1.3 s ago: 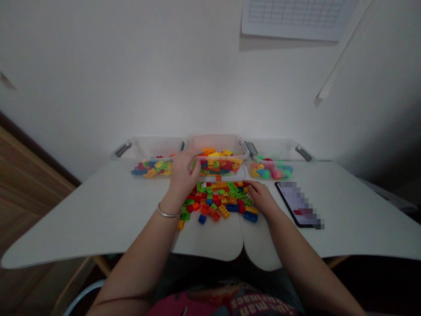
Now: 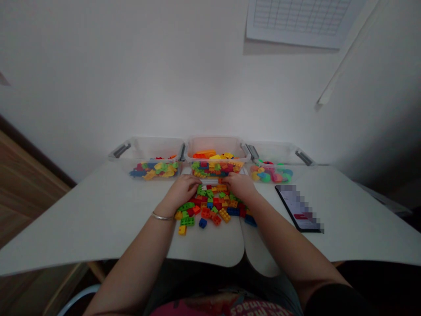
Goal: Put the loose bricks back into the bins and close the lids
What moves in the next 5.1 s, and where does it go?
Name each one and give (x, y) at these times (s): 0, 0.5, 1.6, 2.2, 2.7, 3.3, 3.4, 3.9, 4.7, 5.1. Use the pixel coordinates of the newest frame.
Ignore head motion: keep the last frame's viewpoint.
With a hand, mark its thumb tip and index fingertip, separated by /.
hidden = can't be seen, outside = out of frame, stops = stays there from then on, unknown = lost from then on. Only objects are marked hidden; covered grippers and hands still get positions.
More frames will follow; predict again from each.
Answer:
small orange brick: (221, 181) (222, 181) (241, 147) hidden hidden hidden hidden hidden hidden hidden
small purple brick: hidden hidden (254, 197) (254, 197) (254, 197) (255, 195) (256, 195) (258, 191) (240, 151) hidden
right hand: (227, 182)/(222, 182) (225, 182)/(225, 183) (243, 150)/(243, 151) (252, 168)/(250, 170) (253, 195)/(251, 192) (252, 196)/(255, 193) (252, 196)/(255, 194) (259, 191)/(255, 190) (241, 152)/(243, 149) (241, 153)/(241, 150)

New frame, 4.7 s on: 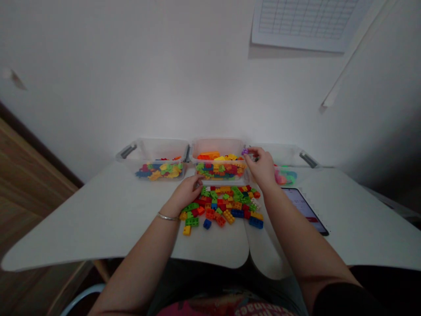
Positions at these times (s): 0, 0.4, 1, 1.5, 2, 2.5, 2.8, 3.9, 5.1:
flat orange brick: (257, 194) (257, 194) (257, 194) (257, 193) (260, 188) (270, 159) (251, 148) (241, 157) (241, 157)
right hand: (246, 154)/(248, 150) (246, 155)/(245, 151) (258, 172)/(255, 171) (255, 194)/(257, 192) (258, 191)/(258, 189) (267, 163)/(273, 160) (251, 151)/(254, 148) (236, 185)/(232, 183) (239, 196)/(237, 195)

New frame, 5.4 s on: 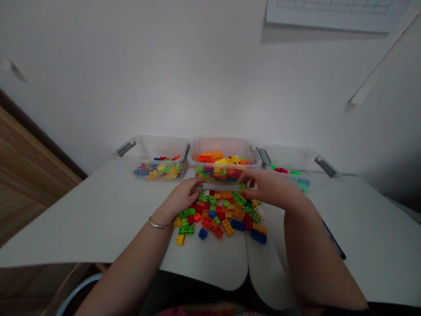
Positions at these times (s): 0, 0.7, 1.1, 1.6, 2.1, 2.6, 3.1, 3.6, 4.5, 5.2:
small lime green brick: (242, 187) (242, 158) hidden hidden hidden hidden hidden hidden hidden hidden
yellow brick: (226, 194) (226, 194) (226, 194) (226, 194) (224, 193) (225, 193) (214, 182) (244, 150) hidden hidden
left hand: (200, 191)/(205, 183) (192, 184)/(196, 180) (190, 184)/(194, 181) (192, 185)/(195, 182) stops
right hand: (246, 190)/(242, 185) (246, 159)/(248, 157) (245, 159)/(246, 159) (229, 185)/(225, 179) (227, 193)/(227, 192) (231, 191)/(230, 193) (222, 183)/(221, 185) (246, 157)/(251, 150) (237, 163)/(236, 156) (220, 198)/(213, 197)

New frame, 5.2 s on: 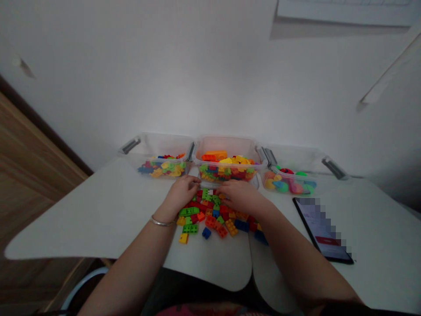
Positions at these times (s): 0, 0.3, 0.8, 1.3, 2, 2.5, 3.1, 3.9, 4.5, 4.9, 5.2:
small yellow brick: (220, 195) (221, 195) (220, 193) (242, 161) (244, 157) hidden hidden hidden hidden hidden hidden
small green brick: hidden hidden hidden hidden hidden hidden hidden (221, 195) (216, 184) (244, 157) (243, 157)
right hand: (224, 198)/(216, 196) (224, 197)/(219, 197) (223, 196)/(217, 193) (246, 166)/(241, 159) (248, 159)/(250, 155) (238, 167)/(235, 163) (218, 202)/(215, 202) (227, 201)/(224, 200) (222, 186)/(220, 186) (245, 162)/(243, 164) (247, 160)/(246, 162)

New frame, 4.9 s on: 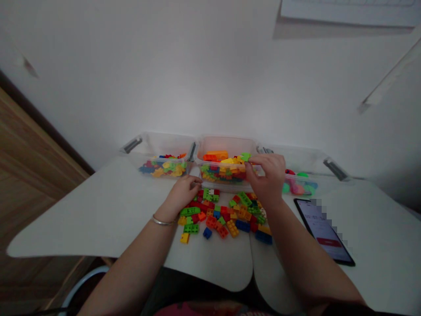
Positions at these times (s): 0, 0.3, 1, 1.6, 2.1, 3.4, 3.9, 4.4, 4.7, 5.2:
lime green square brick: (216, 197) (216, 197) (216, 197) (216, 197) (217, 196) (250, 144) (238, 155) (237, 158) stops
right hand: (247, 162)/(245, 165) (248, 161)/(247, 163) (221, 184)/(217, 183) (219, 200)/(215, 195) (220, 201)/(217, 197) (253, 149)/(252, 151) (243, 154)/(242, 156) (231, 169)/(229, 169) (219, 194)/(220, 192) (223, 194)/(221, 193)

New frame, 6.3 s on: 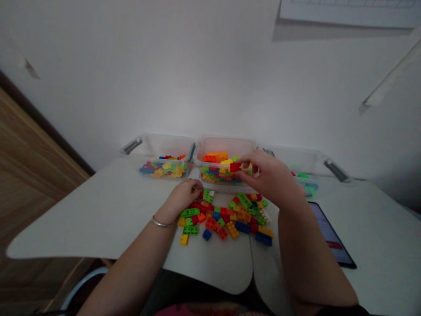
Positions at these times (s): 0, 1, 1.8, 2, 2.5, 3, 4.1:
red brick: (235, 167) (245, 158) (240, 161) stops
small white brick: (212, 193) (212, 193) (212, 193) (212, 193) (212, 193) (224, 194) (226, 192)
right hand: (239, 170)/(236, 166) (247, 156)/(247, 156) (247, 157)/(247, 156) (248, 155)/(247, 153) (223, 192)/(219, 189) (229, 193)/(227, 195) (232, 190)/(230, 186)

